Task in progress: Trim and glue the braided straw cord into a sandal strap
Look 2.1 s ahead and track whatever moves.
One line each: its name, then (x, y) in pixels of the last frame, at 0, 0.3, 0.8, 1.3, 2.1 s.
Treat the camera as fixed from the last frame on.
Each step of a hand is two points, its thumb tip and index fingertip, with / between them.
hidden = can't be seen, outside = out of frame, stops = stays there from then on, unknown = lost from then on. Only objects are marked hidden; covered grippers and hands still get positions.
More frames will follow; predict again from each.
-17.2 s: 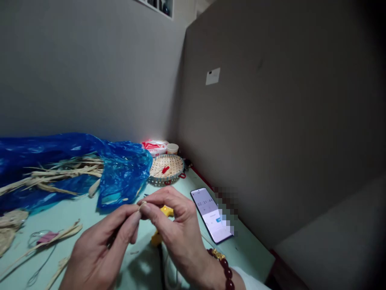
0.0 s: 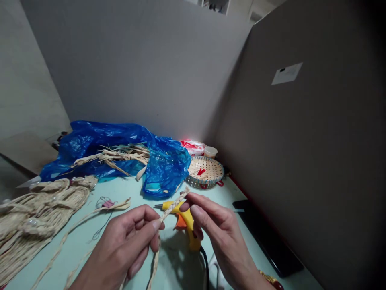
braided straw cord: (164, 217) (161, 228) (152, 250) (153, 246) (166, 231)
left hand: (168, 214)/(160, 236) (169, 219)/(159, 241) (166, 219)/(167, 225) (165, 216)/(167, 214) (166, 229)/(171, 213)
right hand: (192, 206)/(182, 197) (185, 223)/(174, 212) (176, 258)/(160, 239) (179, 259)/(161, 242) (188, 227)/(190, 212)

